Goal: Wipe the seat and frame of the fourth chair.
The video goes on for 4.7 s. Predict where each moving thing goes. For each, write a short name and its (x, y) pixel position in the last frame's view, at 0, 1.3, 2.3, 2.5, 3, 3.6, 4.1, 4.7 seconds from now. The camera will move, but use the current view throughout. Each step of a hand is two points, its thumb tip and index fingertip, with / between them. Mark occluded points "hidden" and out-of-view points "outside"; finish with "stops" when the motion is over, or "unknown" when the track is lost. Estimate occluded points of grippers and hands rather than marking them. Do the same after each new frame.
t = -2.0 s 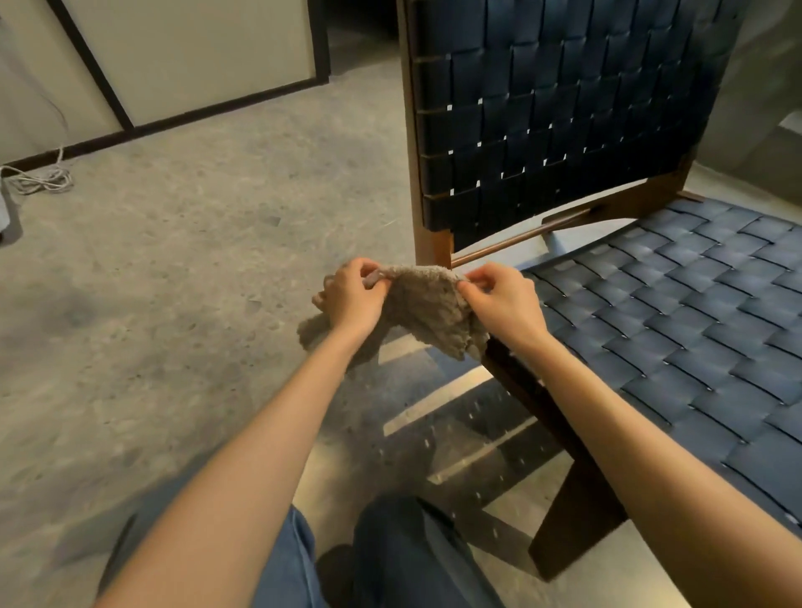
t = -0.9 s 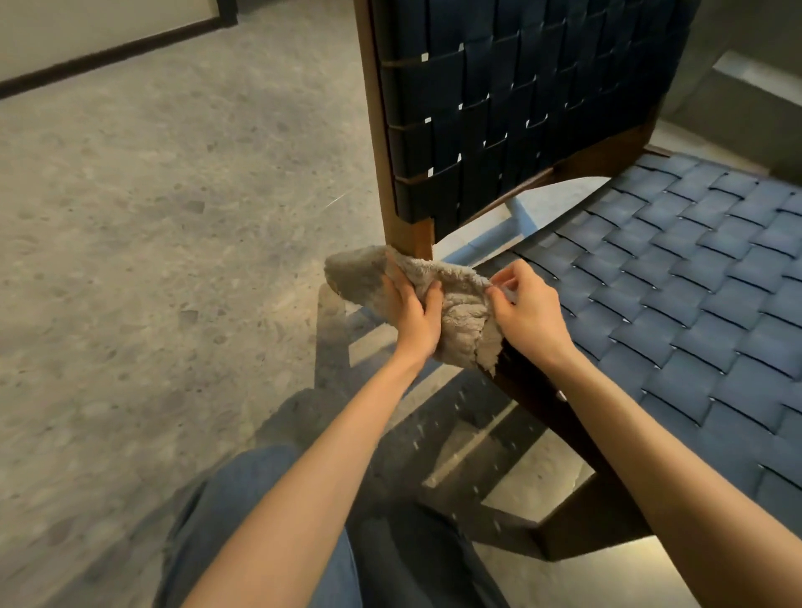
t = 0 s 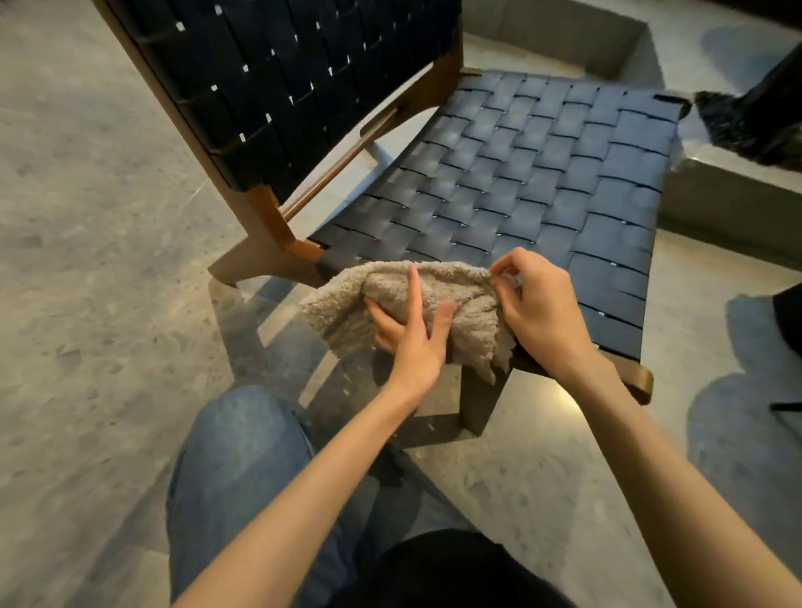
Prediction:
beige cleaning cloth: (414, 311) (426, 302) (552, 345) (531, 339) (395, 286) (438, 296) (454, 285) (577, 115)
left hand: (452, 303)/(415, 261) (439, 331)/(435, 262) (520, 363)/(570, 325) (488, 340)/(526, 309) (348, 305)/(386, 255) (434, 331)/(452, 265) (427, 304)/(460, 271) (512, 146)/(526, 108)
right hand: (495, 277)/(491, 273) (486, 267)/(482, 266) (587, 358)/(619, 327) (526, 371)/(567, 322) (407, 306)/(414, 252) (459, 333)/(472, 279) (495, 305)/(485, 273) (663, 54)/(653, 62)

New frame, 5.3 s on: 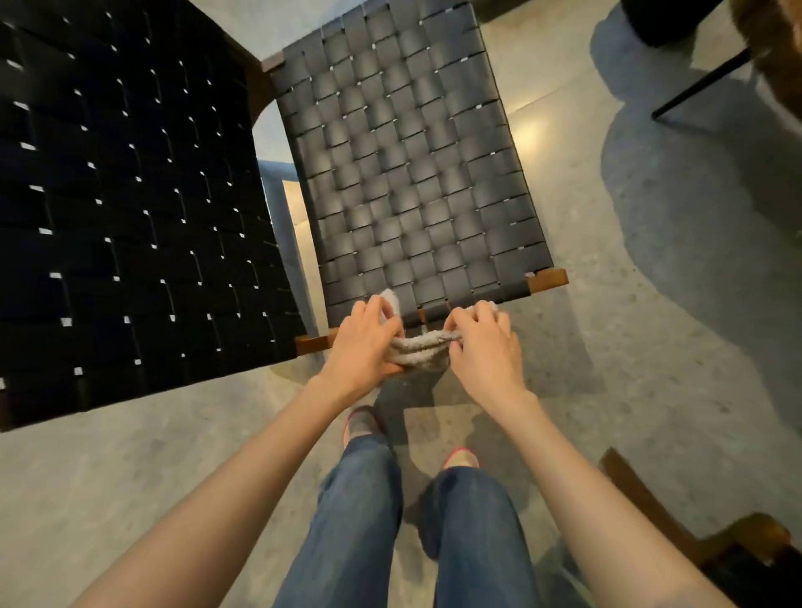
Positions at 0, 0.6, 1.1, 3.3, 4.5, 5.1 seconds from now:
beige cleaning cloth: (420, 343) (477, 343) (469, 325) (479, 311) (479, 332) (549, 304)
left hand: (405, 362)/(399, 333) (466, 345)/(470, 340) (456, 312)/(455, 302) (482, 309)/(476, 299) (468, 328)/(461, 318) (435, 338)/(441, 312)
right hand: (454, 336)/(448, 326) (500, 338)/(506, 333) (493, 314)/(494, 307) (491, 309)/(490, 298) (492, 330)/(504, 321) (520, 295)/(554, 281)

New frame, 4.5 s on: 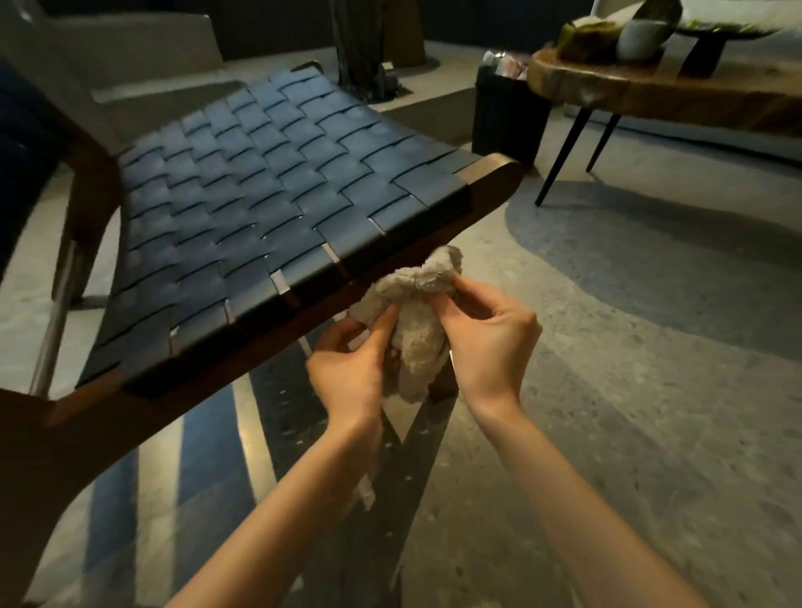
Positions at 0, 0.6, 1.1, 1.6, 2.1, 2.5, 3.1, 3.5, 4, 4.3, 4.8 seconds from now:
beige cleaning cloth: (414, 313) (507, 196) (460, 281) (317, 311) (276, 371) (246, 324) (255, 305) (360, 254) (312, 270) (197, 341) (248, 314)
left hand: (389, 308)/(375, 308) (316, 322)/(316, 257) (277, 361)/(275, 283) (327, 463)/(287, 328) (207, 342)/(208, 318) (222, 312)/(215, 280) (255, 354)/(217, 285) (356, 295)/(324, 223) (305, 339)/(265, 270) (193, 399)/(129, 337) (249, 365)/(194, 301)
right hand: (433, 286)/(448, 262) (450, 183)/(496, 155) (405, 273)/(448, 215) (307, 334)/(337, 230) (344, 303)/(349, 239) (285, 297)/(329, 261) (288, 337)/(251, 267) (370, 282)/(367, 208) (318, 324)/(297, 246) (218, 394)/(170, 311) (280, 353)/(241, 279)

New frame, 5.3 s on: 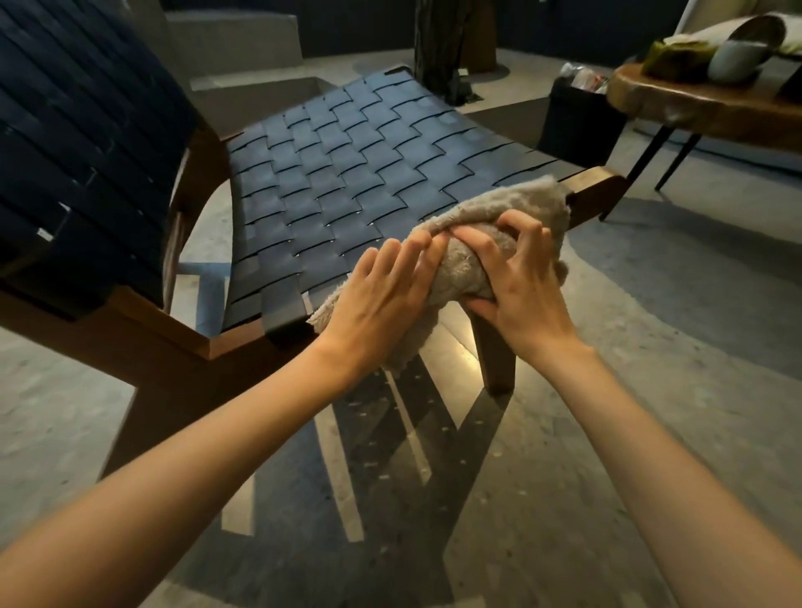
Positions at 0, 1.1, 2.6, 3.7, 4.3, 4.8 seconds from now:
beige cleaning cloth: (449, 263) (449, 351) (229, 442) (149, 384) (63, 331) outside
left hand: (429, 304)/(434, 228) (334, 394)/(348, 341) (210, 462)/(213, 411) (131, 392)/(74, 370) (47, 330)/outside outside
right hand: (454, 293)/(467, 225) (461, 340)/(479, 327) (243, 420)/(248, 409) (177, 400)/(184, 339) (125, 327)/(109, 275) outside

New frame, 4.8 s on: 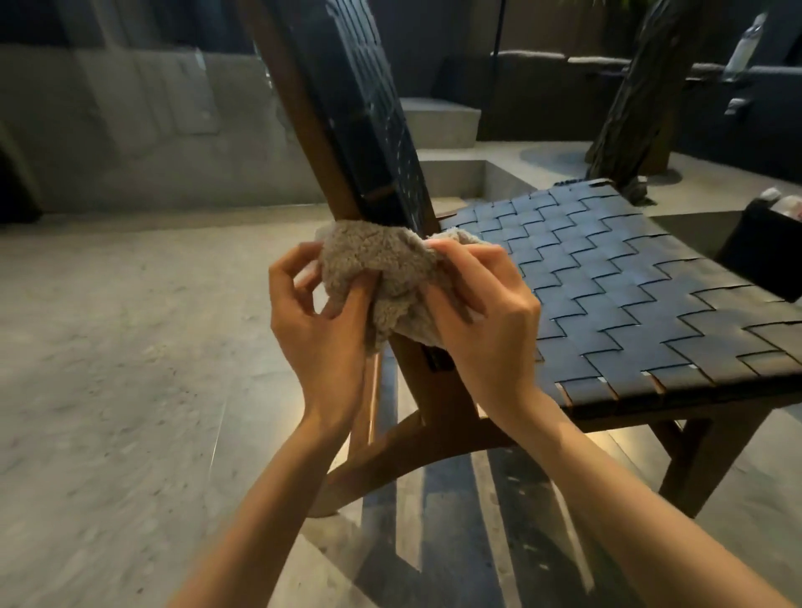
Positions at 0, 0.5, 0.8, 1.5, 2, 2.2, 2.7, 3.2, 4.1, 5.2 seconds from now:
beige cleaning cloth: (391, 278) outside outside (420, 356) (431, 452) (434, 450) (422, 442) (372, 470) (354, 487) (339, 501)
left hand: (362, 262)/(315, 239) outside outside (396, 356)/(391, 338) (418, 446)/(408, 404) (428, 445)/(421, 407) (415, 442)/(409, 407) (362, 472)/(368, 438) (353, 486)/(347, 449) (331, 499)/(331, 468)
right hand: (429, 278)/(440, 241) outside outside (450, 353)/(458, 325) (453, 475)/(461, 457) (449, 461)/(485, 454) (428, 451)/(421, 457) (376, 480)/(377, 465) (367, 504)/(360, 489) (353, 510)/(350, 491)

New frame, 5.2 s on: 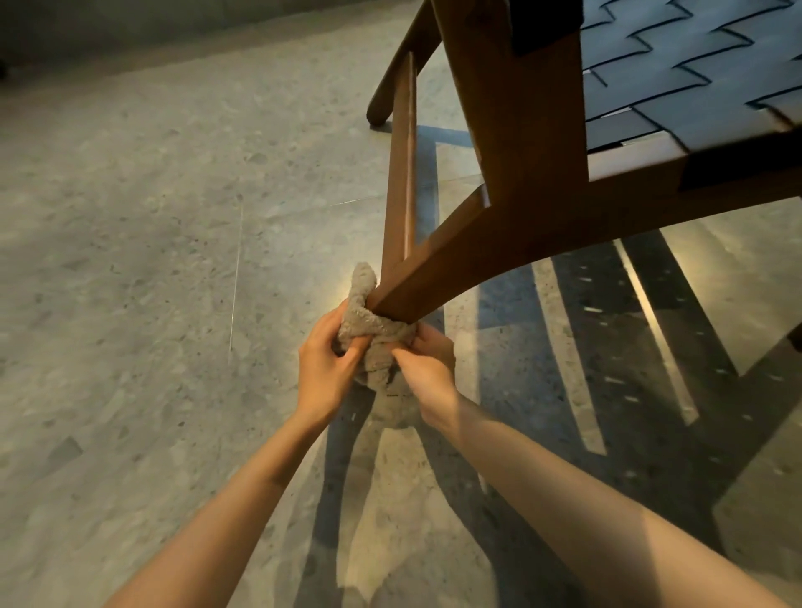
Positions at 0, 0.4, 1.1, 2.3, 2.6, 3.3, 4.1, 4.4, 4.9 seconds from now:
beige cleaning cloth: (376, 336) (387, 347) (701, 321) hidden hidden hidden outside outside outside
left hand: (365, 333)/(361, 299) (379, 344)/(356, 320) (707, 343)/(696, 251) unknown
right hand: (393, 345)/(389, 326) (422, 345)/(420, 348) (719, 269)/(705, 274) unknown

